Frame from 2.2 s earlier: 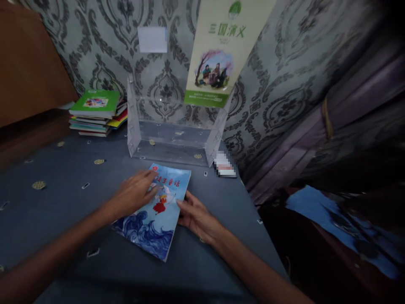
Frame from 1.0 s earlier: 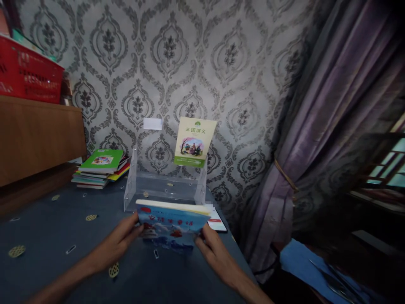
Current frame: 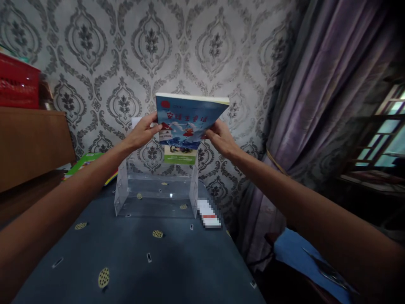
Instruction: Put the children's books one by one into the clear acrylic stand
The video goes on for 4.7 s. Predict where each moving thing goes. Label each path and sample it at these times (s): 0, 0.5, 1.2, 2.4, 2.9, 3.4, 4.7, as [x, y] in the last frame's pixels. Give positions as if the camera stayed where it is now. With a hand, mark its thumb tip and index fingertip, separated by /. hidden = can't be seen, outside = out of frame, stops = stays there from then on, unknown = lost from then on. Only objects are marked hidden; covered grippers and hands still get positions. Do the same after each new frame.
blue Andersen's Fairy Tales book: [185, 122] [184, 125] [184, 122] [184, 131] [181, 138] stops
right hand: [202, 132]/[200, 128] [201, 132]/[197, 127] [199, 127]/[195, 122] [194, 138]/[196, 132] [195, 143]/[198, 136] [193, 143]/[191, 142] [198, 145]/[196, 142]

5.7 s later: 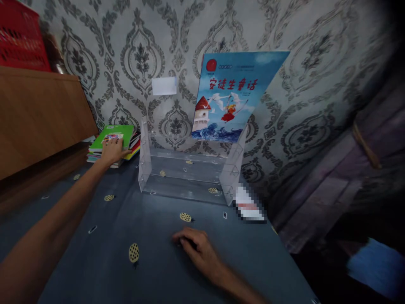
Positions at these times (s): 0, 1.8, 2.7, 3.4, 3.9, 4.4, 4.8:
green Journey to the West book: [114, 138] [115, 139] [89, 215] [99, 206] [100, 245] [180, 281] [182, 272]
left hand: [132, 149]/[123, 141] [103, 137]/[104, 140] [158, 252]/[164, 219] [106, 191]/[101, 176] [108, 224]/[107, 204] [172, 237]/[172, 212] [173, 221]/[177, 210]
right hand: [180, 238]/[171, 242] [178, 237]/[172, 242] [167, 209]/[165, 210] [160, 220]/[158, 218] [174, 237]/[167, 240] [177, 252]/[164, 240] [166, 241]/[171, 210]

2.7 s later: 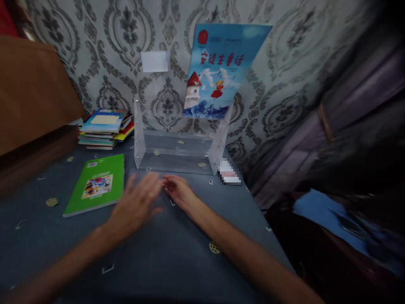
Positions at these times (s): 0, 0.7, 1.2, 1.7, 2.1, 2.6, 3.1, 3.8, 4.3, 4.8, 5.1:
green Journey to the West book: [98, 182] [102, 181] [108, 211] [179, 221] [179, 218] [181, 214] [182, 211] [185, 207] [175, 208] [170, 214] [171, 219]
left hand: [160, 207]/[163, 185] [107, 169]/[99, 157] [112, 196]/[109, 181] [170, 201]/[169, 183] [170, 189]/[173, 181] [173, 189]/[174, 180] [172, 189]/[172, 180] [205, 279]/[222, 248] [200, 283]/[197, 270] unknown
right hand: [165, 179]/[163, 179] [160, 188]/[158, 186] [172, 199]/[166, 201] [175, 206]/[164, 200] [165, 202]/[168, 180] [183, 198]/[186, 182] [181, 195]/[182, 180] [185, 188]/[182, 178] [188, 196]/[187, 186] [200, 228]/[196, 220] [156, 207]/[155, 194]

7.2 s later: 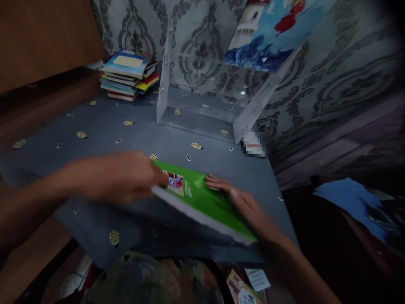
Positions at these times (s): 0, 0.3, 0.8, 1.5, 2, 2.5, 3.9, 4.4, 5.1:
green Journey to the West book: [199, 198] [198, 151] [187, 165] [184, 169] [182, 171] [178, 173] [157, 156] stops
right hand: [226, 191]/[206, 185] [239, 168]/[216, 162] [223, 172]/[213, 169] [188, 151]/[184, 149] [191, 147]/[187, 138] [193, 146]/[189, 140] [210, 145]/[203, 140] [211, 144]/[205, 138] [218, 142]/[210, 133]

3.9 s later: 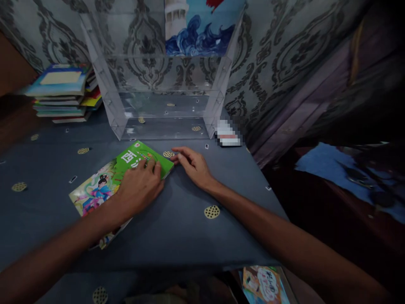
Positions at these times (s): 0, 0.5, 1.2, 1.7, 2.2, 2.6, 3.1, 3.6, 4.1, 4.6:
green Journey to the West book: [120, 187] [119, 189] [120, 189] [122, 190] [131, 179] [132, 175] [127, 180] [127, 180] [128, 172] [126, 174]
left hand: [161, 177]/[159, 168] [160, 174]/[157, 172] [159, 170]/[155, 173] [141, 172]/[140, 168] [120, 170]/[118, 168] [125, 166]/[119, 166] [141, 210]/[145, 183] [141, 220]/[149, 189] [142, 210]/[148, 185] [135, 203]/[144, 188]
right hand: [178, 154]/[169, 150] [178, 154]/[171, 148] [182, 153]/[171, 145] [168, 167]/[159, 164] [155, 151]/[149, 149] [156, 147]/[151, 144] [154, 156]/[149, 149] [110, 302]/[96, 299] [116, 302]/outside [160, 160]/[150, 157]

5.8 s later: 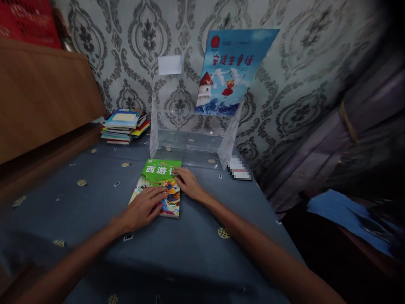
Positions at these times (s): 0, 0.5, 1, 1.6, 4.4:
green Journey to the West book: [158, 186] [158, 184] [159, 189] [158, 188] [187, 179]
left hand: [161, 203]/[172, 194] [175, 217]/[187, 210] [170, 202]/[178, 190] [150, 170]/[148, 164] [163, 169]/[165, 170]
right hand: [175, 178]/[171, 174] [178, 170]/[174, 166] [175, 174]/[174, 167] [161, 221]/[156, 195] [198, 188]/[208, 171]

